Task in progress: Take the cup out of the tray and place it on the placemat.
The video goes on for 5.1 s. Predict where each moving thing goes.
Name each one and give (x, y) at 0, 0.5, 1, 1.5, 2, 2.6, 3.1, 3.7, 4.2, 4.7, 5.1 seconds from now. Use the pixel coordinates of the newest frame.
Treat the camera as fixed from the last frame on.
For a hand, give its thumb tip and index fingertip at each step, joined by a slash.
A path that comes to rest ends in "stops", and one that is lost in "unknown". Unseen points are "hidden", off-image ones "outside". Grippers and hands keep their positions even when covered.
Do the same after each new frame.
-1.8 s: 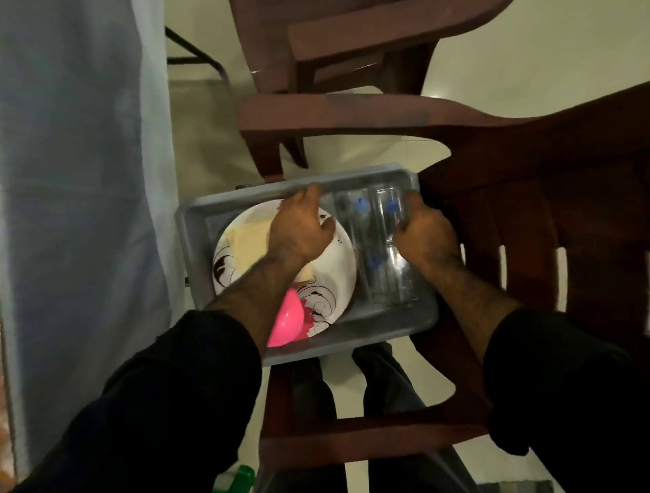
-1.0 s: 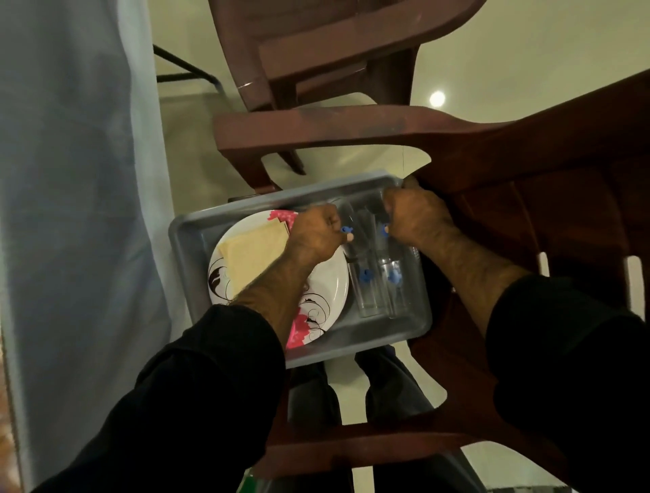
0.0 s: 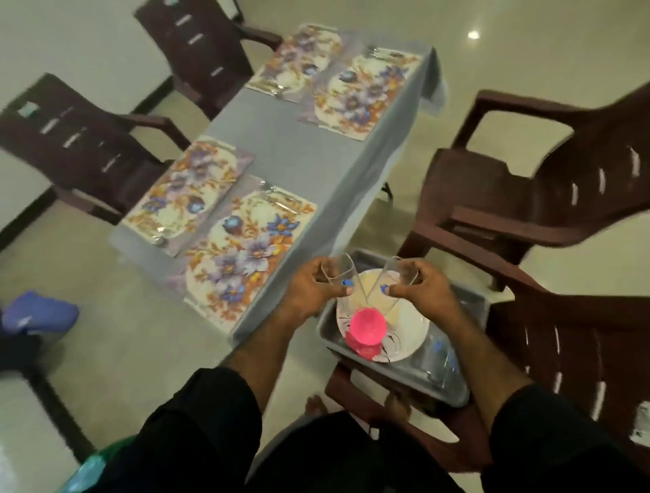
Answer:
clear glass with blue sticker: (391, 282) (229, 310) (178, 297) (213, 245) (227, 171) (237, 171) (238, 169) (240, 171) (244, 173) stops
clear glass with blue sticker: (346, 281) (177, 325) (96, 318) (149, 258) (174, 201) (189, 189) (184, 189) (181, 193) (148, 216) (66, 249) outside
left hand: (350, 294)/(336, 275) (185, 331)/(167, 313) (102, 317)/(90, 308) (159, 259)/(147, 249) (185, 207)/(171, 198) (198, 193)/(185, 186) (191, 193)/(178, 188) (187, 197)/(174, 188) (141, 202)/(141, 203) (79, 263)/(87, 254) (1, 270)/outside
right hand: (388, 296)/(399, 276) (211, 319)/(222, 291) (169, 312)/(155, 283) (197, 250)/(204, 228) (208, 181)/(215, 156) (217, 175)/(227, 149) (218, 173)/(228, 148) (218, 175)/(229, 149) (183, 181)/(189, 161) (54, 228)/(71, 222) outside/(15, 243)

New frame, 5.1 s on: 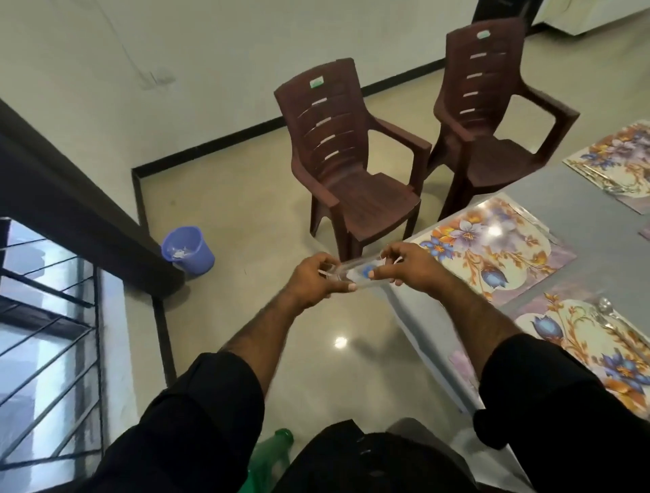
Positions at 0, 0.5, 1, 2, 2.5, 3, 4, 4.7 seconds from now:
clear glass with blue sticker: (359, 273) (426, 227) (507, 289) (478, 308) (481, 307) (481, 307) hidden (457, 298)
left hand: (356, 288)/(341, 269) (402, 235)/(391, 225) (471, 254)/(473, 244) (473, 261)/(479, 256) (473, 263)/(479, 257) (472, 264)/(476, 257) (605, 365)/(607, 361) outside
right hand: (368, 273)/(378, 263) (435, 214)/(451, 205) (499, 265)/(526, 274) (469, 281)/(495, 295) (472, 280)/(501, 296) (469, 276)/(502, 298) (618, 434)/outside outside

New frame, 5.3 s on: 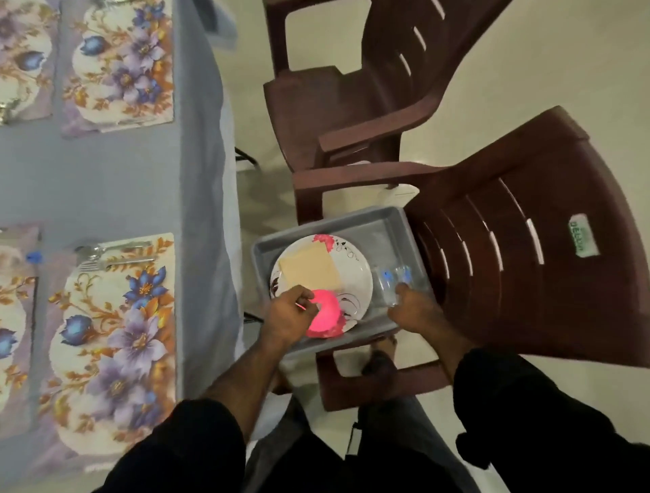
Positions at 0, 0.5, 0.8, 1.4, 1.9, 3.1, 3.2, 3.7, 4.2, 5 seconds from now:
clear glass with blue sticker: (405, 282) (400, 276) (409, 283) (412, 260) outside hidden outside outside outside outside
clear glass with blue sticker: (388, 285) (383, 276) (392, 293) (358, 278) outside outside hidden outside outside outside
left hand: (315, 307)/(314, 301) (393, 284)/(377, 260) (392, 287)/(385, 285) (365, 270)/(337, 255) outside unknown
right hand: (388, 310)/(397, 296) (404, 276)/(403, 254) (412, 281)/(407, 270) (409, 272)/(425, 245) outside unknown

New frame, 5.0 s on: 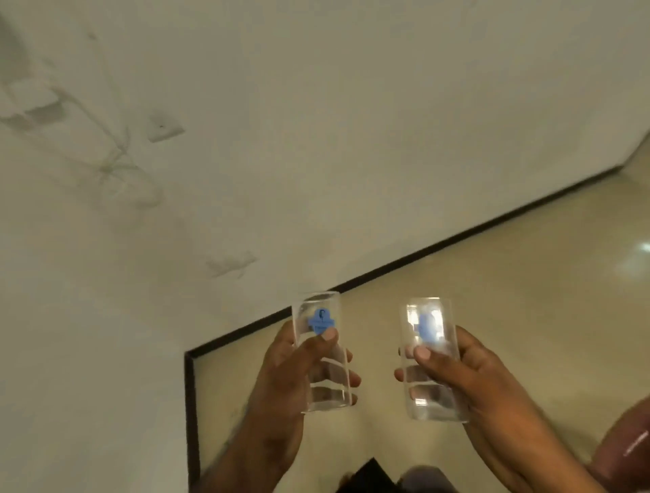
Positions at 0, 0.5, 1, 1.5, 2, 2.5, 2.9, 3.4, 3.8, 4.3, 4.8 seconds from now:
clear glass with blue sticker: (432, 358) (481, 204) (541, 136) outside outside outside outside outside outside hidden hidden
clear glass with blue sticker: (323, 352) (420, 169) (494, 102) (629, 104) outside outside outside outside outside hidden hidden
left hand: (334, 336)/(331, 335) (430, 154)/(424, 167) (504, 89)/(498, 104) (649, 92)/(637, 107) outside outside outside outside outside unknown
right hand: (420, 359)/(413, 332) (482, 177)/(478, 182) (536, 108)/(537, 122) outside outside outside outside outside outside unknown

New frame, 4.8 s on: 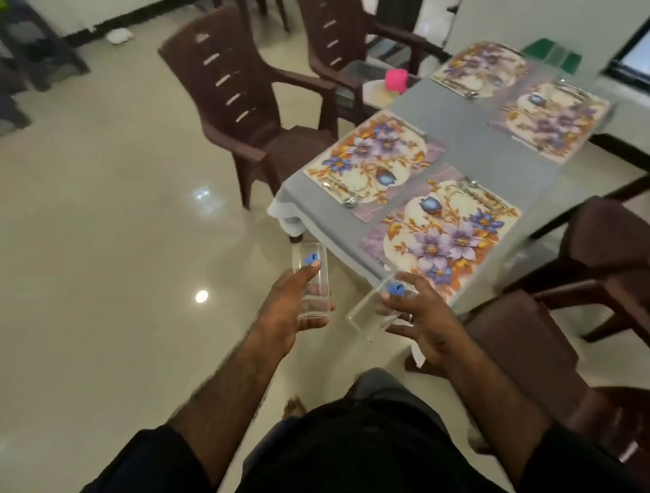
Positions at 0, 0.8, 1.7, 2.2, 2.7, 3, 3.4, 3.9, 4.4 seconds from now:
clear glass with blue sticker: (382, 306) (472, 198) (453, 157) (458, 162) stops
clear glass with blue sticker: (312, 280) (414, 181) (405, 170) (408, 169) (412, 188) (414, 191) (391, 188) (369, 209) (367, 200)
left hand: (317, 264)/(317, 273) (431, 165)/(423, 173) (412, 151)/(407, 161) (424, 152)/(412, 159) (420, 183)/(416, 180) (415, 180)/(411, 182) (389, 171)/(391, 170) (358, 170)/(358, 169) (360, 150)/(358, 153)
right hand: (379, 299)/(394, 275) (472, 176)/(477, 172) (460, 160)/(456, 136) (457, 149)/(467, 121) (437, 168)/(436, 164) (431, 184)/(437, 177) (397, 181)/(413, 181) (363, 202)/(387, 211) (354, 185)/(381, 187)

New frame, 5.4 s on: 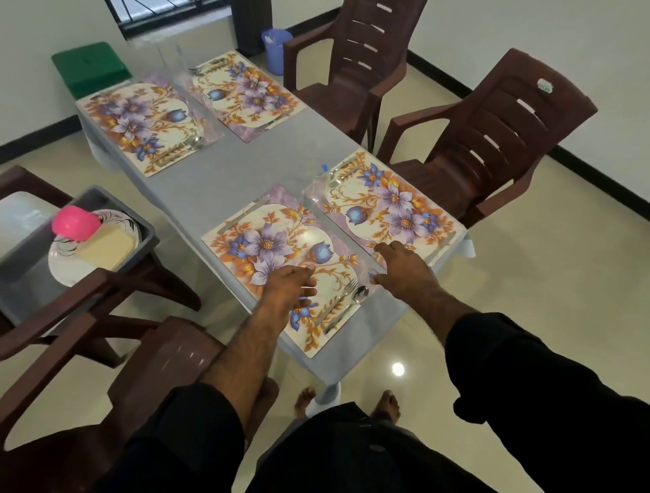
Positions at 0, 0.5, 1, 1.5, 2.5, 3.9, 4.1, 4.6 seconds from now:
left hand: (311, 265)/(311, 275) (318, 280)/(317, 288) (338, 340)/(336, 347) outside outside outside outside outside
right hand: (368, 280)/(377, 249) (381, 292)/(381, 266) (399, 300)/(399, 268) (336, 485)/(316, 453) outside outside outside outside

